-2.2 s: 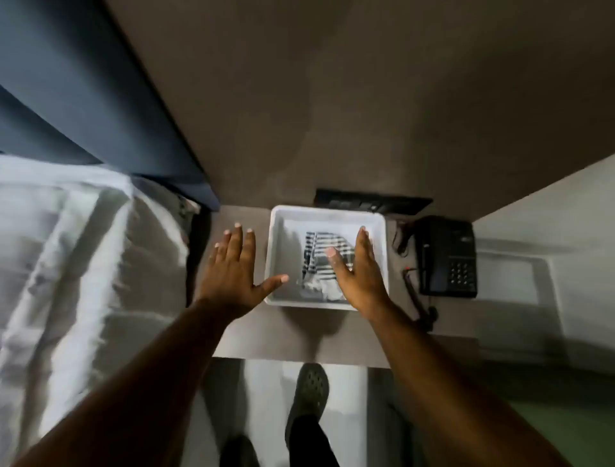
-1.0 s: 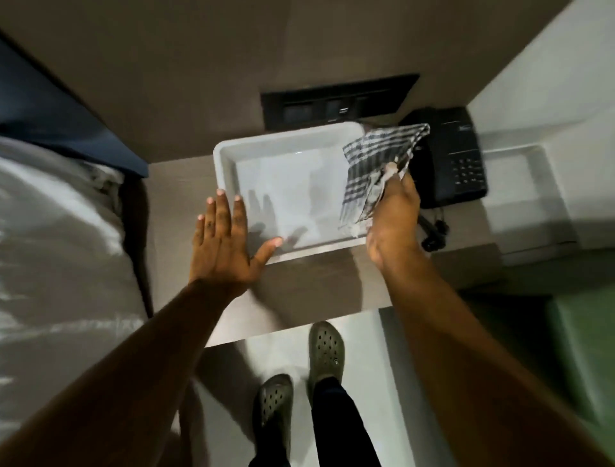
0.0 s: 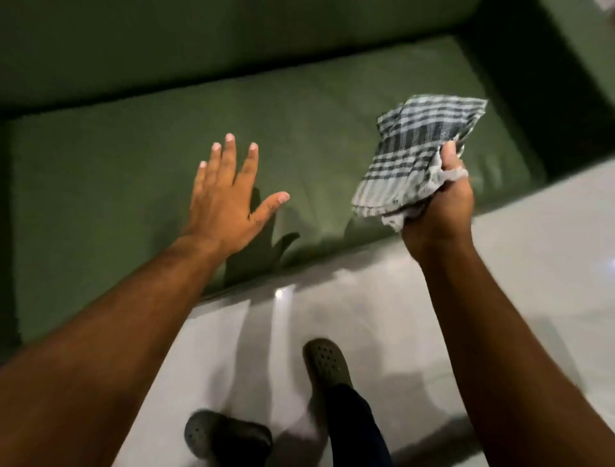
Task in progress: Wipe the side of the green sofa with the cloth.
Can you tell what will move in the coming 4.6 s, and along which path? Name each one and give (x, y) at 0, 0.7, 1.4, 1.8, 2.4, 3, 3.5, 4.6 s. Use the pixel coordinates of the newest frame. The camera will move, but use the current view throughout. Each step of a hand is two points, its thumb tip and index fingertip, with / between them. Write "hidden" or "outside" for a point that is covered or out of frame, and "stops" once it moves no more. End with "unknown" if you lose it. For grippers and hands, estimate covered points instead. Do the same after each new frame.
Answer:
black and white checkered cloth: (415, 156) (534, 244) (473, 215) (476, 211) (479, 208) (435, 232) (456, 220) (458, 221)
left hand: (282, 190)/(250, 143) (505, 198)/(511, 168) (494, 198)/(511, 166) (489, 197)/(504, 165) (488, 197)/(506, 164) (480, 202)/(506, 171) (453, 209)/(474, 181) (446, 205)/(471, 179)
right hand: (441, 147)/(410, 134) (529, 244)/(522, 241) (465, 212)/(458, 212) (480, 203)/(472, 208) (483, 201)/(478, 206) (434, 225)/(424, 228) (457, 210)/(460, 216) (454, 209)/(461, 214)

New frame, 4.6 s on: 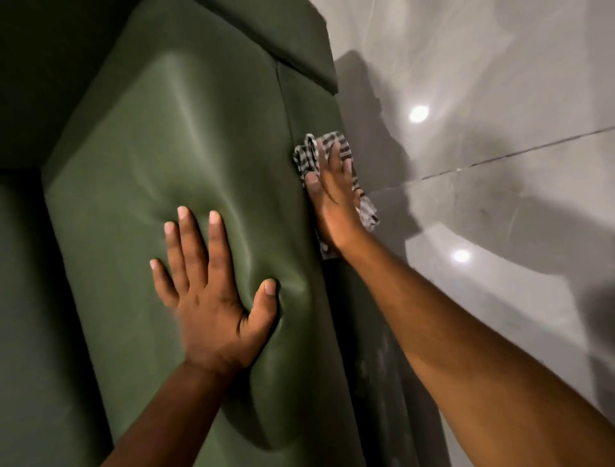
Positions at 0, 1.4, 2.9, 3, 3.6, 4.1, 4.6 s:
black and white checkered cloth: (329, 183) (370, 341) (392, 430) outside (396, 458) (396, 402) (398, 430)
left hand: (269, 274)/(209, 212) (290, 433)/(231, 378) outside outside outside outside outside/(268, 411)
right hand: (310, 173)/(325, 142) (359, 341)/(374, 311) (377, 448)/(386, 391) outside/(396, 459) outside/(389, 416) (384, 420)/(392, 373) (377, 442)/(395, 394)

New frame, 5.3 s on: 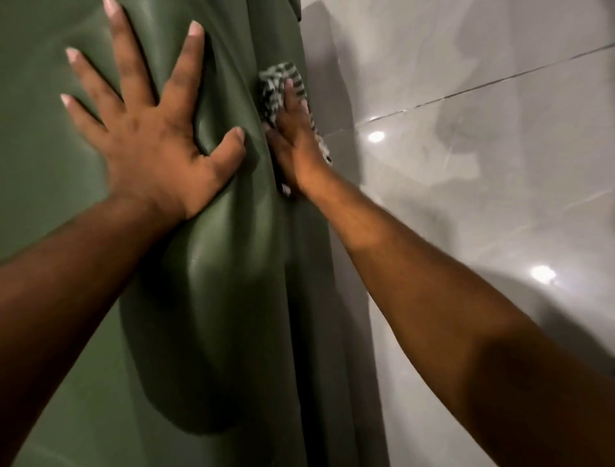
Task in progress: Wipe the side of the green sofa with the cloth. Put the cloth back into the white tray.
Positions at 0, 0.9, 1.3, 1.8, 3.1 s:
black and white checkered cloth: (286, 111) (294, 24) (388, 63) hidden hidden
left hand: (241, 127)/(188, 23) (241, 111)/(181, 31) (241, 111)/(189, 23) unknown
right hand: (265, 123)/(284, 95) (279, 18)/(287, 25) (418, 25)/(382, 28) unknown

